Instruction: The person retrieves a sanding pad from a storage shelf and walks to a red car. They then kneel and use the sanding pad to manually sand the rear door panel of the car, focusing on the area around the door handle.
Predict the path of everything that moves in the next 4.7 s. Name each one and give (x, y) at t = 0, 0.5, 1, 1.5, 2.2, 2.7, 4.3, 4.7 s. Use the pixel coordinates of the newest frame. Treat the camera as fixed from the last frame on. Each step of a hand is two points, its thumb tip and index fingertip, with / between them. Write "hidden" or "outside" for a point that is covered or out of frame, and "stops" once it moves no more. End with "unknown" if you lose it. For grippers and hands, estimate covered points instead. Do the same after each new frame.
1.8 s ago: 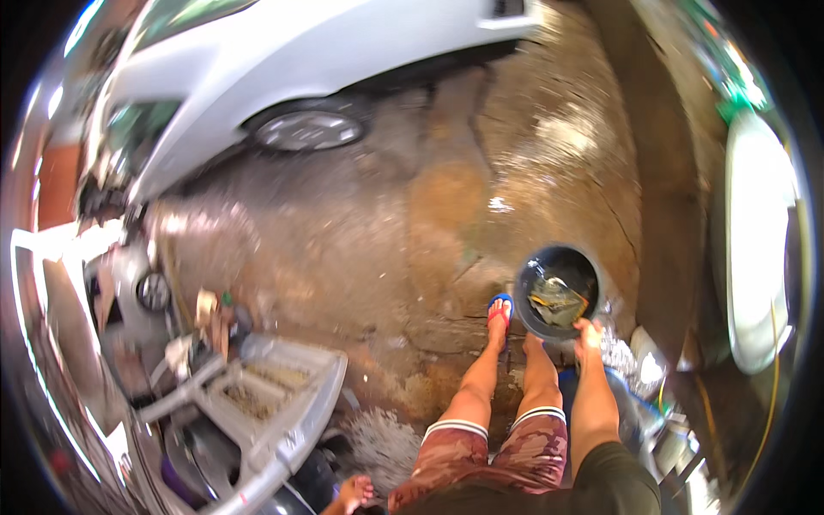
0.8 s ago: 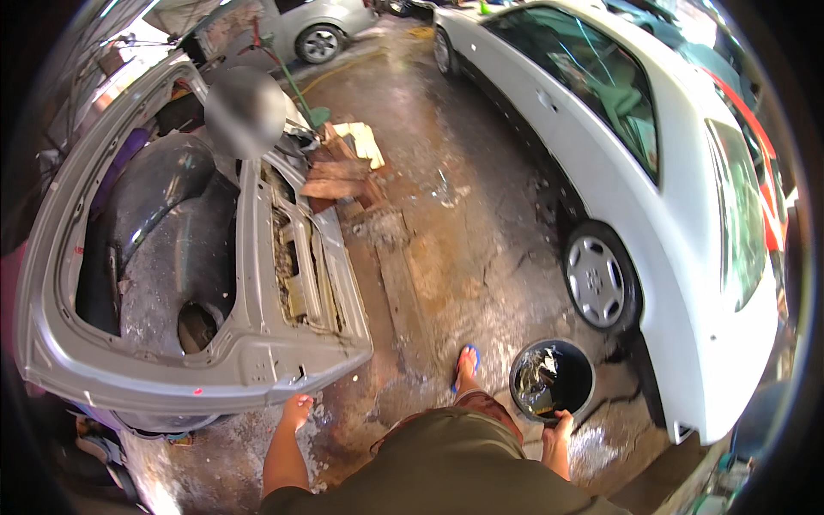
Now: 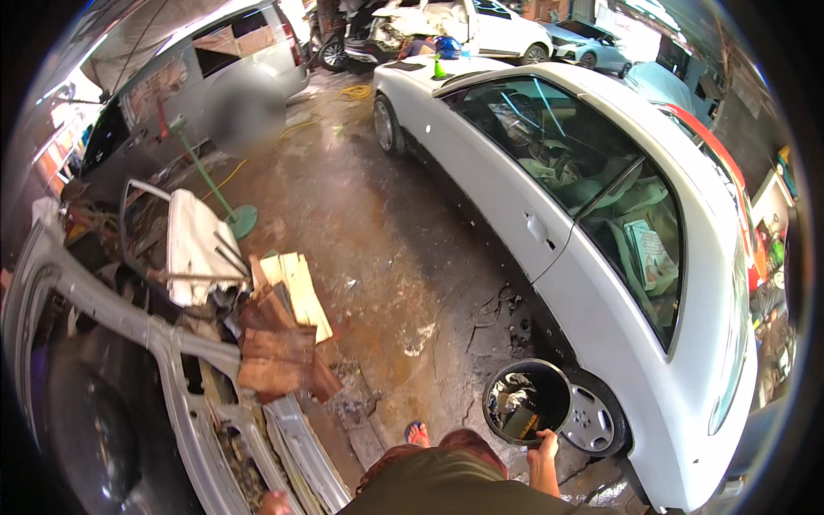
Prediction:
black plastic bucket: (528, 402) (487, 293) (407, 192) (355, 140) (315, 104) (312, 92) (355, 53) (380, 50)
left hand: (287, 493)/(286, 495) (292, 347)/(293, 346) (355, 202)/(357, 209) (336, 141)/(335, 144) (300, 103)/(298, 112) (298, 87)/(300, 92) (342, 52)/(341, 53) (370, 49)/(369, 51)
right hand: (540, 431)/(542, 432) (503, 317)/(506, 317) (427, 202)/(430, 201) (375, 132)/(375, 131) (330, 93)/(334, 98) (328, 86)/(332, 89) (368, 49)/(370, 52) (395, 47)/(396, 49)

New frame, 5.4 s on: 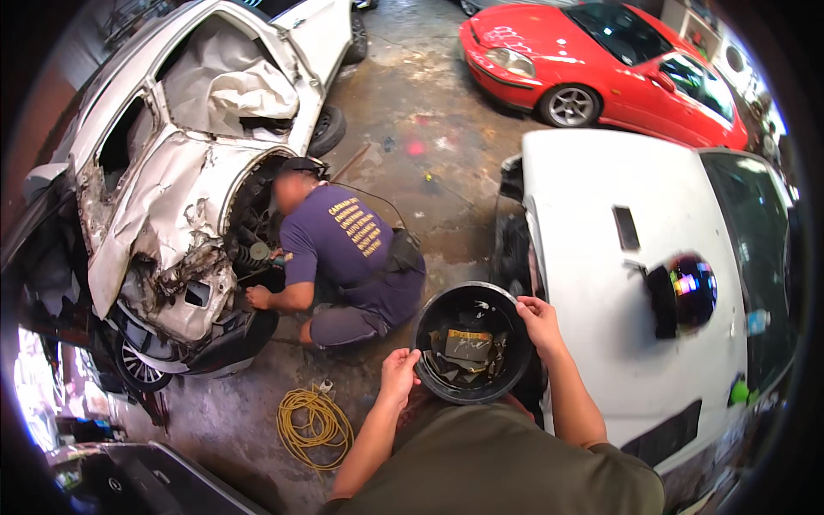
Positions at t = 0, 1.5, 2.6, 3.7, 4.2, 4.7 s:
black plastic bucket: (472, 341) (448, 105) (420, 33) (402, 4) (397, 2) (389, 8)
left hand: (417, 352)/(418, 356) (418, 104)/(418, 112) (401, 33)/(402, 39) (388, 5)/(390, 8) (384, 1)/(384, 4) (379, 11)/(378, 13)
right hand: (518, 305)/(516, 300) (479, 88)/(480, 93) (437, 28)/(441, 32) (414, 0)/(416, 3) (407, 2)/(409, 2) (397, 4)/(397, 5)

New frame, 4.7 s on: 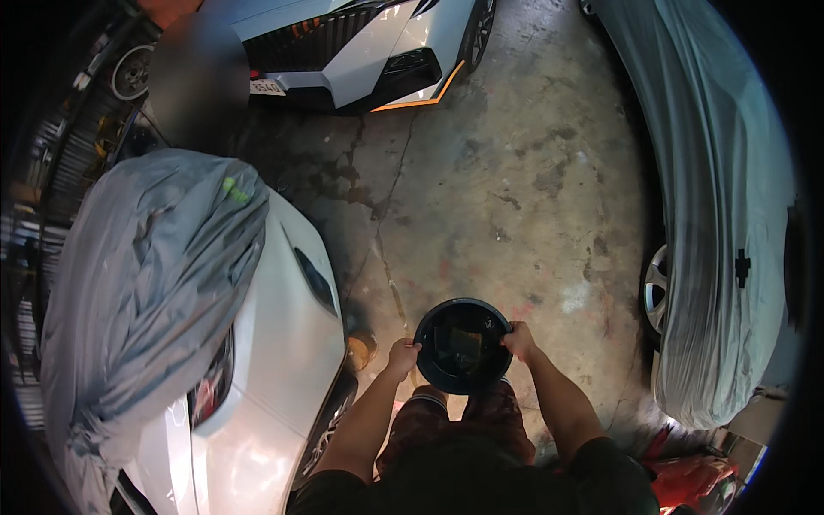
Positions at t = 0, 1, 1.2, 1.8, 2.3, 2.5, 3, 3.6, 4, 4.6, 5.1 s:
black plastic bucket: (462, 345) (469, 226) (462, 216) (427, 152) hidden hidden hidden hidden hidden hidden hidden
left hand: (418, 349)/(414, 348) (447, 230)/(441, 234) (419, 248)/(416, 252) (122, 30)/(116, 30) unknown
right hand: (498, 344)/(499, 339) (494, 222)/(499, 216) (474, 228)/(477, 228) (431, 140)/(430, 141) (230, 80)/(232, 82) (189, 95)/(190, 97) (155, 82)/(154, 85) (101, 25)/(101, 24) (96, 52)/(96, 52) (106, 50)/(106, 49) (105, 39)/(102, 38)

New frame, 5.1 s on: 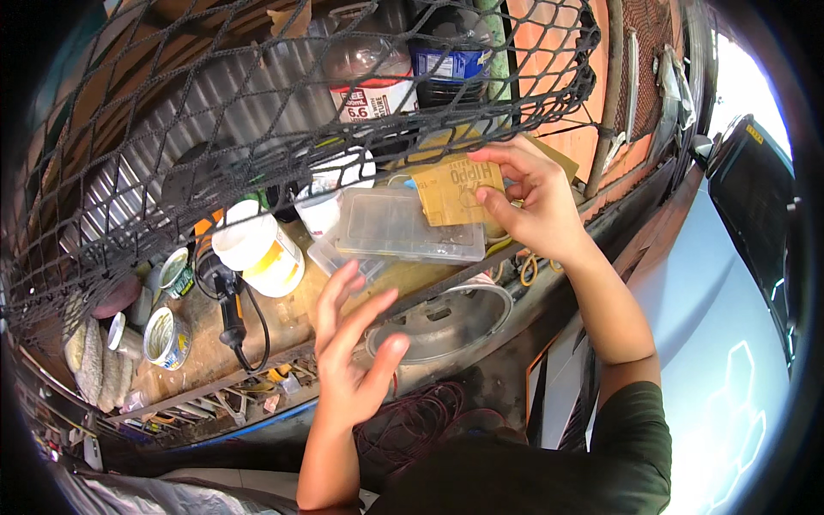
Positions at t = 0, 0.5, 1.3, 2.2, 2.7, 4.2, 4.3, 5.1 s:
folded gray sandpaper with yellow backing: (458, 192) (437, 255) (421, 358) (322, 232) (311, 253) (278, 353) (290, 351) (538, 441)
clear plastic case: (407, 225) (407, 225) (407, 225) (385, 217) (375, 218) (362, 215) stops
large gray sandpaper sheet: (494, 162) (494, 162) (494, 162) (470, 154) (484, 87) (479, 117) stops
left hand: (407, 336)/(389, 295) (415, 309)/(383, 251) (416, 364)/(396, 329) (350, 278)/(324, 241) (361, 285)/(321, 257) (331, 376)/(290, 356) (345, 377)/(302, 356) (502, 433)/(507, 424)
right hand: (486, 192)/(472, 158) (487, 276)/(466, 221) (455, 322)/(439, 319) (489, 164)/(484, 144) (525, 97)/(527, 99) (427, 191)/(433, 184) (458, 168)/(463, 164) (553, 447)/(548, 444)

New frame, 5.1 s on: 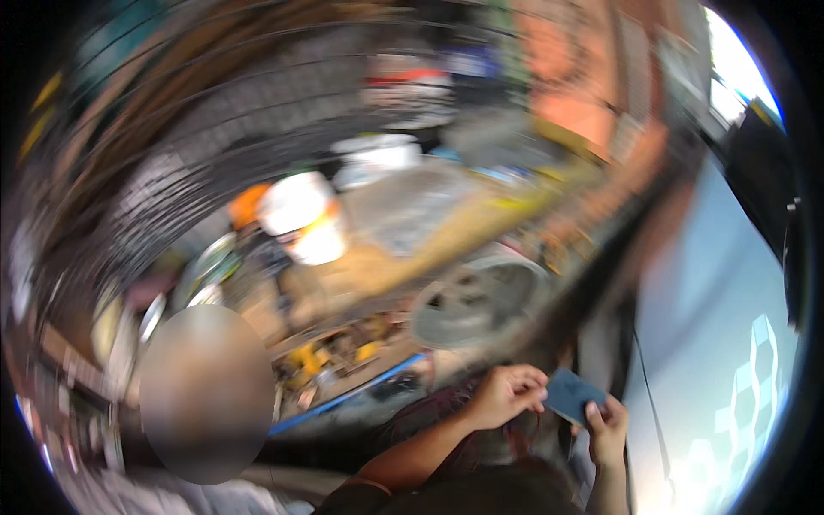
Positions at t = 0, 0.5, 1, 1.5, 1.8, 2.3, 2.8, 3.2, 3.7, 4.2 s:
folded gray sandpaper with yellow backing: (574, 398) (644, 503) hidden hidden hidden hidden hidden hidden hidden hidden
left hand: (541, 393)/(545, 385) (640, 489)/(643, 481) unknown
right hand: (589, 401)/(584, 402) outside unknown

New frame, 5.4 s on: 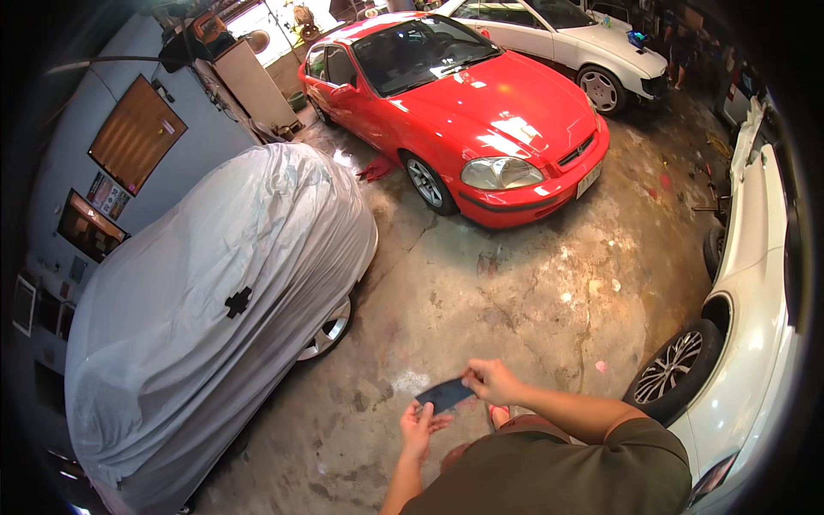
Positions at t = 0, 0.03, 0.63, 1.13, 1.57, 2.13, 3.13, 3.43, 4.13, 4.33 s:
folded gray sandpaper with yellow backing: (445, 394) (439, 378) (400, 227) (338, 174) (295, 160) hidden (294, 158) (295, 158) (293, 161) (295, 171)
red cloth: (376, 169) (376, 169) (376, 169) (376, 169) (376, 169) (376, 169) (348, 145) (333, 115) (355, 91) (354, 97)
left hand: (428, 406)/(427, 404) (423, 392)/(422, 390) (386, 230)/(388, 231) (332, 179)/(331, 180) (297, 159)/(296, 162) (294, 160)/(288, 169) (293, 156)/(288, 163) (296, 156)/(290, 160) (305, 158)/(293, 164) (307, 167)/(295, 173)
right hand: (464, 385)/(462, 381) (458, 369)/(457, 363) (416, 227)/(416, 228) (395, 159)/(393, 158) (361, 133)/(361, 135) (380, 179)/(376, 178) (354, 134)/(355, 138) (327, 108)/(327, 109) (349, 102)/(358, 101) (346, 131)/(354, 132)

